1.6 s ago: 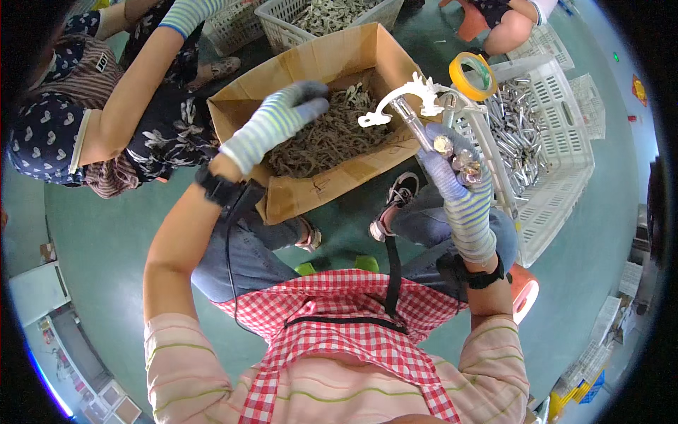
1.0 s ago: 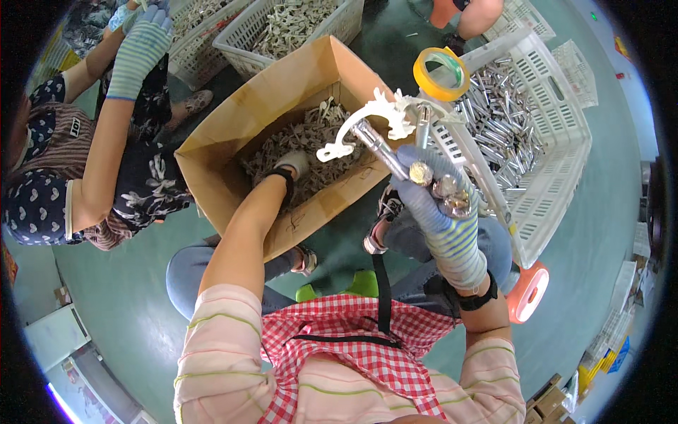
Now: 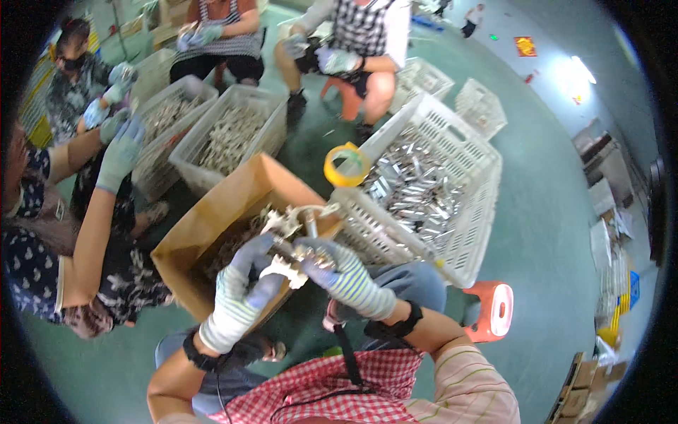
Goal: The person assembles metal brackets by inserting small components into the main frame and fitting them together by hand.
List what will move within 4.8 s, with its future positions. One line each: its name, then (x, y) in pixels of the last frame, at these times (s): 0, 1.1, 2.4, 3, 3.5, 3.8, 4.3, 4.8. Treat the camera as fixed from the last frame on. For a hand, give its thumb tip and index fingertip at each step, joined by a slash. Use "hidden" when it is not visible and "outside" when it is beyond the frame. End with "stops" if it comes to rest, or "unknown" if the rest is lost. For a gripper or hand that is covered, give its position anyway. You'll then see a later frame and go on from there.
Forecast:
bunch of white brackets fitted on metal tubes: (297, 223) (296, 224) (288, 232) (285, 233) (276, 245) (275, 242) (291, 227) (283, 230)
white curved ornate bracket: (284, 271) (290, 248) (299, 246) (299, 262) (329, 291) (324, 287) (297, 258) (295, 246)
shiny metal tube: (302, 254) (310, 256) (304, 260) (304, 266) (304, 271) (301, 267) (309, 261) (306, 257)
bunch of shiny metal tubes: (322, 260) (338, 262) (333, 263) (347, 251) (333, 269) (333, 267) (356, 257) (345, 259)
left hand: (274, 274)/(268, 242) (279, 270)/(282, 248) (287, 278)/(283, 248) (288, 287)/(287, 271) (306, 302)/(316, 286) (303, 297)/(310, 278) (268, 270)/(277, 256) (273, 269)/(277, 242)
right hand: (304, 266)/(298, 244) (311, 272)/(306, 256) (308, 275)/(299, 259) (311, 269)/(308, 261) (308, 293)/(296, 262) (310, 286)/(295, 266) (314, 270)/(310, 258) (311, 272)/(306, 261)

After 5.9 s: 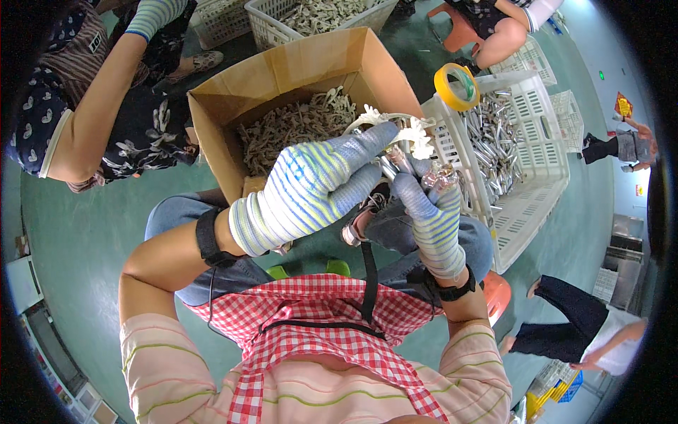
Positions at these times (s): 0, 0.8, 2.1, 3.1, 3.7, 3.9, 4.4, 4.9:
bunch of white brackets fitted on metal tubes: (376, 119) (388, 120) (380, 125) (391, 115) (372, 147) (369, 151) (356, 138) (334, 128)
white curved ornate bracket: (408, 136) (402, 141) (407, 144) (429, 147) (397, 190) (395, 191) (391, 162) (408, 141)
shiny metal tube: (397, 159) (401, 159) (400, 164) (429, 163) (403, 196) (399, 198) (392, 180) (406, 161)
bunch of shiny metal tubes: (439, 178) (441, 175) (439, 184) (459, 186) (444, 220) (439, 214) (428, 200) (429, 188)
left hand: (368, 174)/(385, 132) (374, 173)/(376, 122) (376, 156)/(382, 160) (372, 184)/(377, 166) (373, 204)/(382, 187) (375, 210)/(386, 181) (373, 182)/(387, 156) (352, 153)/(365, 139)
right hand: (401, 174)/(395, 163) (402, 171)/(393, 157) (399, 180)/(392, 168) (413, 168)/(411, 155) (380, 200)/(380, 183) (380, 205)/(374, 189) (385, 186)/(379, 168) (400, 171)/(391, 152)

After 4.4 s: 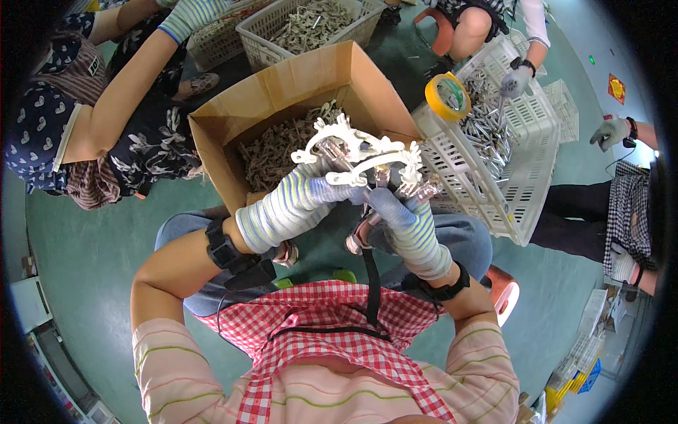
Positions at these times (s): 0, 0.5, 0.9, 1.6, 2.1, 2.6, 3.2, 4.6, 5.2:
bunch of white brackets fitted on metal tubes: (341, 143) (321, 136) (336, 152) (300, 114) (327, 136) (326, 136) (328, 140) (321, 142) (320, 143)
white curved ornate bracket: (378, 163) (394, 141) (395, 139) (348, 88) (380, 130) (395, 142) (387, 143) (386, 157) (419, 149)
shiny metal tube: (381, 180) (395, 161) (389, 163) (336, 130) (362, 167) (368, 172) (364, 172) (355, 177) (358, 183)
bunch of shiny metal tubes: (418, 196) (419, 185) (416, 184) (459, 149) hidden hidden hidden hidden hidden
left hand: (360, 183)/(374, 158) (340, 158)/(351, 143) (360, 183)/(366, 163) (333, 136)/(340, 127) (353, 164)/(359, 155) (349, 165)/(355, 151) (346, 165)/(364, 164) (340, 164)/(360, 169) (338, 172)/(350, 176)
right hand: (374, 187)/(368, 170) (389, 171)/(380, 154) (390, 168)/(372, 154) (455, 125)/(440, 119) (480, 123)/(458, 109) (412, 163)/(407, 143) (400, 172)/(404, 142) (419, 170)/(406, 144) (443, 154)/(423, 149)

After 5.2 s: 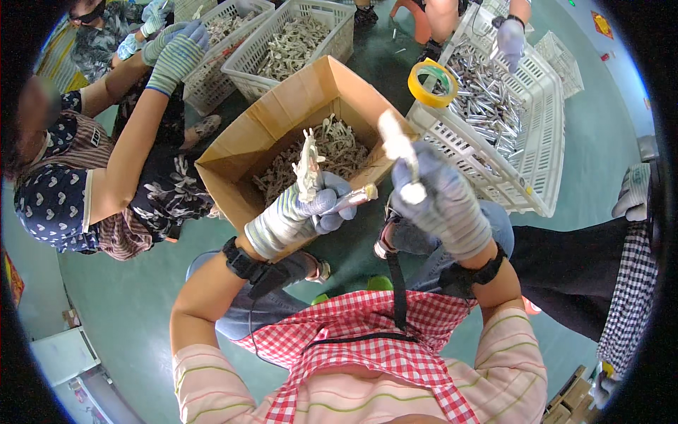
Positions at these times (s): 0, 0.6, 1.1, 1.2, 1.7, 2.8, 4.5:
white curved ornate bracket: (403, 154) (354, 180) (354, 177) (354, 176) (357, 170) (364, 160) (382, 164)
shiny metal tube: (352, 199) (345, 199) (345, 198) (345, 198) (349, 199) (349, 191) (371, 177)
left hand: (327, 194)/(346, 193) (337, 188)/(350, 188) (344, 188)/(351, 188) (342, 187)/(352, 188) (328, 188)/(353, 192) (335, 178)/(355, 187) (351, 195)/(354, 176)
right hand: (428, 153)/(407, 152) (388, 194)/(382, 167) (387, 195)/(383, 168) (386, 196)/(381, 169) (388, 196)/(381, 170) (397, 188)/(391, 154) (362, 186)/(358, 160)

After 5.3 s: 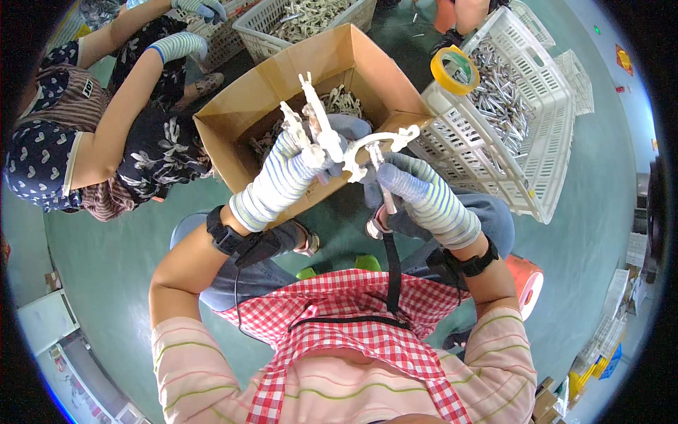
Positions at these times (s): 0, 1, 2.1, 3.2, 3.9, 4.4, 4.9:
bunch of white brackets fitted on metal tubes: (312, 129) (320, 119) (317, 130) (269, 95) (318, 128) stops
white curved ornate bracket: (379, 141) (321, 213) (328, 236) (330, 183) (382, 125) (376, 135) (375, 132)
shiny metal tube: (381, 178) (338, 208) (335, 223) (348, 193) (389, 146) (384, 152) (383, 151)
left hand: (328, 144)/(338, 131) (339, 135)/(348, 122) (341, 137)/(355, 147) (294, 94)/(319, 98) (328, 158)/(342, 137) (339, 146)/(356, 154) (338, 146)/(363, 156)
right hand: (382, 164)/(366, 176) (346, 212)/(343, 205) (341, 224)/(349, 217) (359, 203)/(350, 198) (392, 159)/(390, 141) (391, 168)/(381, 156) (388, 163)/(374, 151)

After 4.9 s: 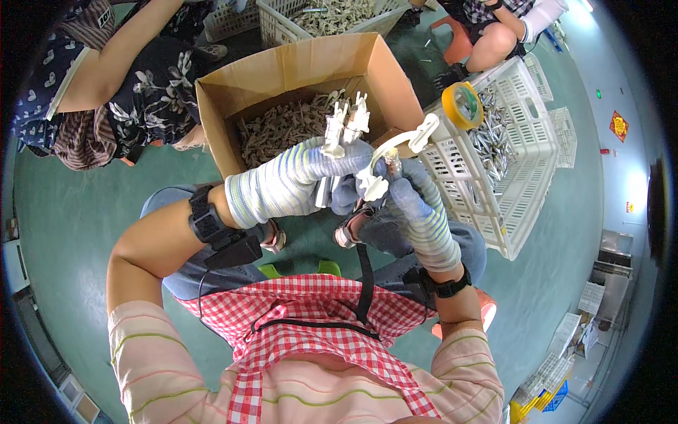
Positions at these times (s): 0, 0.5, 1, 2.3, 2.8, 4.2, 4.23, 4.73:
bunch of white brackets fitted on metal tubes: (343, 127) (350, 147) (338, 146) (360, 159) (351, 138) (349, 143) (349, 144) (341, 129)
white curved ornate bracket: (394, 146) (394, 169) (380, 158) (394, 180) (408, 174) (399, 176) (399, 176) (390, 167)
shiny metal tube: (394, 165) (392, 183) (425, 184) (452, 184) (463, 165) (439, 175) (439, 176) (422, 164)
left hand: (362, 151)/(377, 166) (363, 176)/(367, 182) (361, 171)/(372, 184) (370, 169)/(368, 199) (367, 155)/(381, 172) (367, 157)/(381, 169) (368, 158)/(381, 170) (354, 135)/(375, 154)
right hand: (398, 179)/(384, 163) (380, 192)/(376, 174) (399, 198)/(391, 211) (408, 185)/(410, 153) (430, 164)/(425, 164) (404, 184)/(399, 178) (404, 183)/(399, 178) (398, 175)/(392, 162)

